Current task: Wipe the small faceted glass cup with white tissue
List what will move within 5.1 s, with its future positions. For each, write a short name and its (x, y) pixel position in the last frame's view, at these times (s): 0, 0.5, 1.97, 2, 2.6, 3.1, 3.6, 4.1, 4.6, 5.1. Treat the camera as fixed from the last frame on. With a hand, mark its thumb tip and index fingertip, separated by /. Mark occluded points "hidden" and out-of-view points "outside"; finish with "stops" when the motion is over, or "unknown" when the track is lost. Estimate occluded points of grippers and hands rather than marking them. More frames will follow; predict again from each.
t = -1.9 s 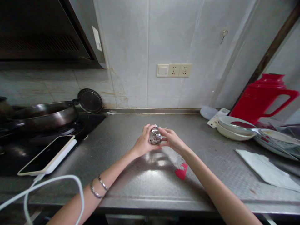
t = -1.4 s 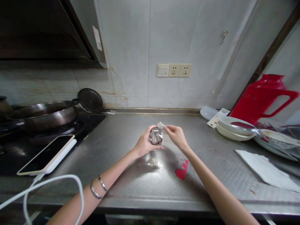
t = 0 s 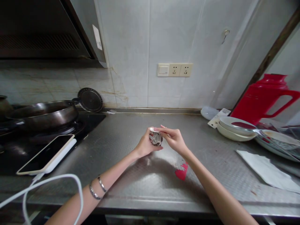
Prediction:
small faceted glass cup: (156, 137) (155, 138) (154, 136) (154, 136) (153, 133) (153, 136) (155, 135) (152, 133) (151, 132) (155, 131)
small folded white tissue: (154, 130) (152, 131) (152, 131) (151, 131) (155, 129) (150, 133) (156, 128) (157, 127) (153, 125) (158, 126)
left hand: (163, 149)/(156, 130) (162, 148)/(156, 132) (164, 142)/(159, 137) (163, 142)/(160, 138) (160, 139)/(154, 133) (161, 142)/(159, 139) (163, 142)/(157, 134) (161, 138)/(154, 131) (159, 134)/(156, 132) (160, 143)/(153, 125)
right hand: (160, 133)/(154, 130) (161, 137)/(151, 134) (161, 136)/(152, 132) (161, 137)/(152, 132) (163, 132)/(156, 130) (161, 139)/(150, 136) (163, 131)/(157, 129) (163, 130)/(159, 128) (156, 143)/(153, 125) (155, 138)/(156, 125)

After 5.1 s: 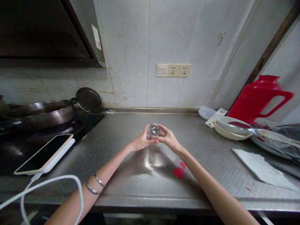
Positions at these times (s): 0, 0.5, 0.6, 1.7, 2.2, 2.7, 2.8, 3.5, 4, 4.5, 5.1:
small faceted glass cup: (154, 131) (153, 134) (153, 134) (154, 137) (154, 140) (153, 136) (153, 136) (154, 135) (153, 136) (153, 137) (150, 133)
small folded white tissue: (157, 125) (159, 130) (159, 129) (151, 135) (152, 133) (155, 127) (155, 126) (161, 122) (150, 130) (150, 130) (158, 124)
left hand: (159, 142)/(152, 125) (160, 144)/(154, 127) (160, 144)/(154, 127) (158, 146)/(153, 129) (159, 149)/(157, 132) (162, 146)/(155, 130) (162, 146)/(155, 129) (162, 145)/(153, 129) (161, 144)/(152, 130) (161, 145)/(154, 132) (159, 139)/(151, 130)
right hand: (154, 137)/(155, 124) (160, 127)/(154, 127) (158, 129)/(154, 128) (158, 134)/(152, 134) (158, 136)/(150, 136) (160, 129)/(155, 127) (160, 130)/(155, 127) (165, 125)/(161, 124) (157, 136)/(150, 134) (157, 136)/(150, 132) (162, 130)/(157, 127)

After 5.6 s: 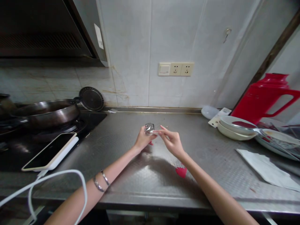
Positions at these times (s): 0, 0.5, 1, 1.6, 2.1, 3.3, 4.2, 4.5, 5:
small faceted glass cup: (150, 129) (154, 132) (156, 134) (156, 135) (155, 135) (155, 137) (151, 131) (157, 135) (154, 132)
small folded white tissue: (153, 133) (154, 123) (159, 128) (163, 123) (155, 129) (151, 133) (155, 129) (161, 125) (160, 127)
left hand: (159, 134)/(150, 128) (163, 140)/(156, 129) (162, 148)/(155, 122) (163, 147)/(156, 127) (164, 146)/(156, 128) (160, 145)/(158, 132) (161, 138)/(152, 129) (165, 146)/(156, 127) (163, 143)/(151, 122)
right hand: (161, 132)/(155, 132) (156, 135)/(155, 124) (159, 128)/(155, 129) (165, 125)/(162, 126) (162, 132)/(154, 129) (158, 139)/(150, 136) (162, 132)/(156, 130) (165, 125)/(159, 125) (156, 137)/(154, 126)

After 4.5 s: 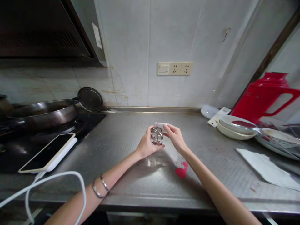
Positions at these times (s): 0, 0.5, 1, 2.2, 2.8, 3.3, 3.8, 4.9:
small folded white tissue: (160, 125) (159, 127) (161, 127) (159, 128) (160, 126) (160, 126) (155, 126) (151, 135)
left hand: (165, 146)/(155, 127) (163, 143)/(150, 123) (162, 145)/(154, 125) (161, 148)/(157, 128) (161, 147)/(156, 128) (163, 147)/(155, 128) (162, 143)/(154, 127) (162, 144)/(157, 130)
right hand: (164, 125)/(158, 125) (155, 137)/(153, 126) (159, 128)/(155, 132) (162, 128)/(157, 127) (164, 130)/(158, 129) (164, 128)/(159, 127) (160, 133)/(154, 129) (156, 140)/(148, 138)

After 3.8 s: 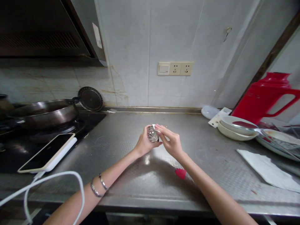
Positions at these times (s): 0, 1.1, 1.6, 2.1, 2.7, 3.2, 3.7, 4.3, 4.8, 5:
small folded white tissue: (154, 126) (150, 136) (152, 128) (150, 136) (154, 131) (152, 131) (149, 139) (160, 127) stops
left hand: (162, 143)/(153, 127) (162, 145)/(156, 130) (163, 144)/(157, 130) (159, 139)/(153, 130) (161, 136)/(156, 131) (161, 143)/(155, 133) (158, 141)/(152, 132) (163, 142)/(154, 129) (156, 151)/(154, 121) (159, 149)/(159, 125)
right hand: (160, 133)/(154, 129) (156, 141)/(147, 138) (158, 135)/(152, 130) (157, 138)/(150, 137) (159, 135)/(153, 133) (158, 137)/(150, 134) (155, 142)/(149, 143) (158, 131)/(155, 128) (158, 129)/(156, 131) (159, 127)/(155, 132)

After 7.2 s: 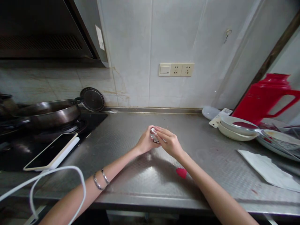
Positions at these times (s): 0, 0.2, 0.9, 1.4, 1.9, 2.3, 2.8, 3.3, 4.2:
small folded white tissue: (153, 131) (151, 133) (156, 129) (154, 129) (160, 128) (161, 127) (162, 127) (162, 128) (158, 130)
left hand: (161, 145)/(156, 128) (159, 142)/(152, 126) (162, 139)/(155, 129) (161, 142)/(157, 133) (161, 138)/(154, 130) (163, 140)/(157, 129) (163, 141)/(151, 123) (163, 146)/(157, 125) (162, 142)/(154, 126)
right hand: (157, 136)/(152, 132) (156, 139)/(150, 136) (161, 132)/(157, 131) (159, 135)/(153, 132) (165, 129)/(161, 130) (161, 128)/(159, 128) (158, 134)/(158, 126) (161, 127)/(158, 130) (162, 130)/(158, 132)

